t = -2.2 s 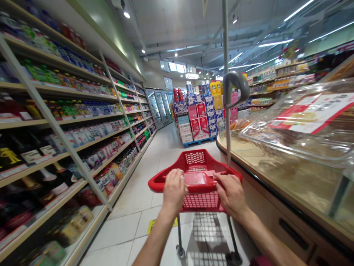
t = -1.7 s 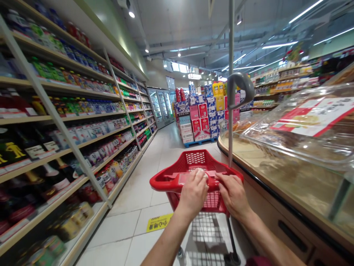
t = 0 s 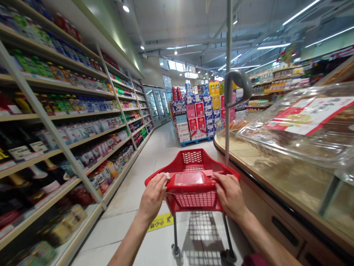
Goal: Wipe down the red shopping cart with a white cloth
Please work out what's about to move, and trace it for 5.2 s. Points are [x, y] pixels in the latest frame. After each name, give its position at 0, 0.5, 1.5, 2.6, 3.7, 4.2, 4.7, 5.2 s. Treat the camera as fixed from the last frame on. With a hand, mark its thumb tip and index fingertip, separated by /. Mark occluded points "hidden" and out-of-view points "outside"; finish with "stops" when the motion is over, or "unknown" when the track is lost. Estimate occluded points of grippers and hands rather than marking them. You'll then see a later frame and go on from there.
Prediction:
red shopping cart: [194, 183] [192, 183] [193, 182] [193, 183] [189, 182] [188, 183] [188, 183] [185, 184]
white cloth: [166, 177] [156, 176] [160, 177] [161, 177] [202, 174] [201, 173] [212, 175] [205, 177]
left hand: [162, 188]/[165, 178] [160, 187]/[162, 176] [161, 187]/[164, 176] [162, 185]/[163, 175] [183, 195]/[177, 175] [183, 193]/[177, 177] [183, 194]/[178, 178] [178, 195]/[174, 179]
right hand: [217, 185]/[212, 176] [216, 185]/[211, 175] [216, 186]/[211, 176] [217, 185]/[212, 176] [207, 184]/[201, 182] [205, 179]/[197, 175] [209, 179]/[201, 173] [214, 180]/[205, 173]

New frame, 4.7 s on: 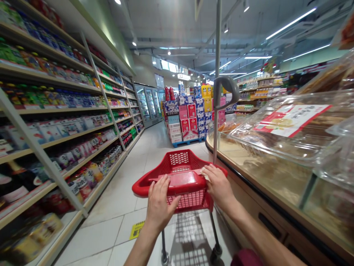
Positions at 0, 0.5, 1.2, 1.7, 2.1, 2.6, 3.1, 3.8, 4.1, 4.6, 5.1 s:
white cloth: [205, 174] [198, 177] [191, 183] [206, 173] [189, 183] [199, 178] [207, 175] [203, 175] [192, 179] [213, 171] [202, 174]
left hand: [176, 195]/[170, 178] [171, 196]/[166, 180] [166, 197]/[163, 182] [167, 196]/[164, 182] [166, 195]/[163, 181] [166, 196]/[162, 181] [170, 195]/[166, 181] [173, 194]/[168, 180] [173, 194]/[168, 180] [174, 193]/[168, 180] [176, 192]/[170, 179]
right hand: [202, 179]/[195, 173] [206, 179]/[198, 173] [202, 185]/[191, 179] [207, 181]/[198, 172] [198, 191]/[185, 180] [204, 189]/[192, 180] [208, 186]/[196, 173] [206, 185]/[198, 174] [202, 187]/[192, 178] [214, 182]/[205, 171] [207, 182]/[199, 172]

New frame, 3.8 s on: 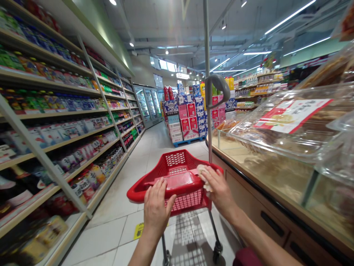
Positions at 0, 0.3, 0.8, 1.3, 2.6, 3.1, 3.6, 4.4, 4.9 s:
red shopping cart: [176, 185] [176, 185] [177, 185] [178, 185] [179, 184] [178, 185] [178, 185] [175, 185] [168, 183]
white cloth: [203, 175] [191, 179] [212, 171] [202, 174] [194, 176] [187, 179] [200, 175] [198, 172] [189, 173]
left hand: [173, 195]/[168, 181] [173, 195]/[167, 180] [173, 194]/[168, 180] [176, 193]/[170, 180] [178, 192]/[172, 180] [178, 192]/[173, 179] [177, 193]/[172, 179] [163, 192]/[157, 184] [175, 202]/[173, 194]
right hand: [206, 185]/[197, 174] [202, 187]/[192, 178] [214, 182]/[205, 171] [207, 182]/[199, 172] [200, 186]/[190, 176] [197, 187]/[187, 174] [204, 186]/[194, 173] [202, 177]/[194, 167] [195, 182]/[186, 173]

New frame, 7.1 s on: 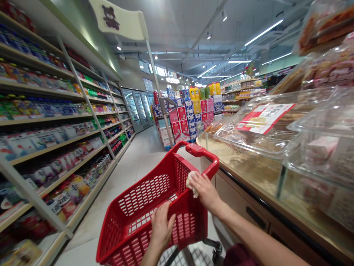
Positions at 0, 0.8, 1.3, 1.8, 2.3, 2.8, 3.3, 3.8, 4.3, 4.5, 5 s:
white cloth: [192, 183] [206, 188] [208, 193] [208, 194] [198, 185] [189, 206] [168, 233] outside outside outside outside
left hand: [171, 214]/[171, 203] [172, 214]/[172, 201] [172, 214]/[172, 200] [172, 214]/[173, 200] [169, 221]/[170, 202] [161, 232]/[163, 211] [129, 261]/[126, 238] outside/[103, 261] outside outside outside
right hand: [201, 181]/[192, 178] [214, 204]/[204, 194] [218, 204]/[207, 192] [217, 205]/[205, 194] [203, 200]/[193, 192] [195, 216]/[186, 210] [169, 246]/[161, 242] outside outside outside outside

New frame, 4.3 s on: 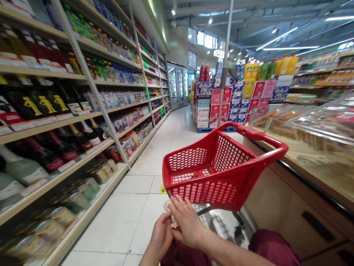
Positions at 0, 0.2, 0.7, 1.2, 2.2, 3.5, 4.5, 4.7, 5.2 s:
red shopping cart: [212, 171] [212, 171] [212, 171] [212, 171] [213, 167] [214, 165] [219, 164] [219, 164] [210, 162]
white cloth: [170, 209] [172, 205] [175, 206] [173, 220] [181, 184] [237, 181] [244, 169] [239, 170] [258, 133]
left hand: [173, 211]/[176, 205] [176, 209]/[179, 206] [177, 204]/[181, 200] [168, 210]/[171, 209] [171, 197]/[170, 192] [206, 185]/[207, 170] unknown
right hand: [174, 233]/[168, 206] [171, 220]/[168, 200] [177, 214]/[170, 202] [172, 221]/[164, 220] [187, 199]/[182, 198] [232, 183]/[227, 181] [248, 174]/[242, 166] [238, 178]/[238, 163] [258, 139]/[251, 134]

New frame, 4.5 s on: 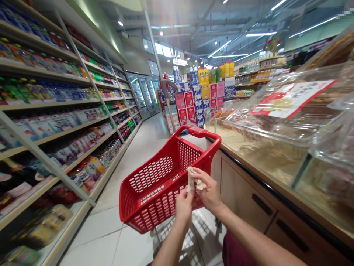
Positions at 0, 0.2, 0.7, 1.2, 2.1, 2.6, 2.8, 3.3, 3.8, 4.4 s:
red shopping cart: [168, 183] [168, 183] [166, 178] [165, 179] [172, 181] [174, 180] [175, 180] [175, 180] [171, 177] [168, 182]
white cloth: [192, 180] [190, 182] [205, 137] [190, 156] [211, 150] [190, 178] [208, 159] [196, 166] [192, 171] [183, 180]
right hand: [196, 184]/[189, 178] [190, 191]/[188, 174] [206, 143]/[200, 139] [195, 156]/[191, 155] [210, 157]/[205, 155] [198, 173]/[191, 169] [204, 162]/[202, 157] [196, 168]/[194, 161] [200, 175]/[193, 162] [195, 180]/[189, 170]

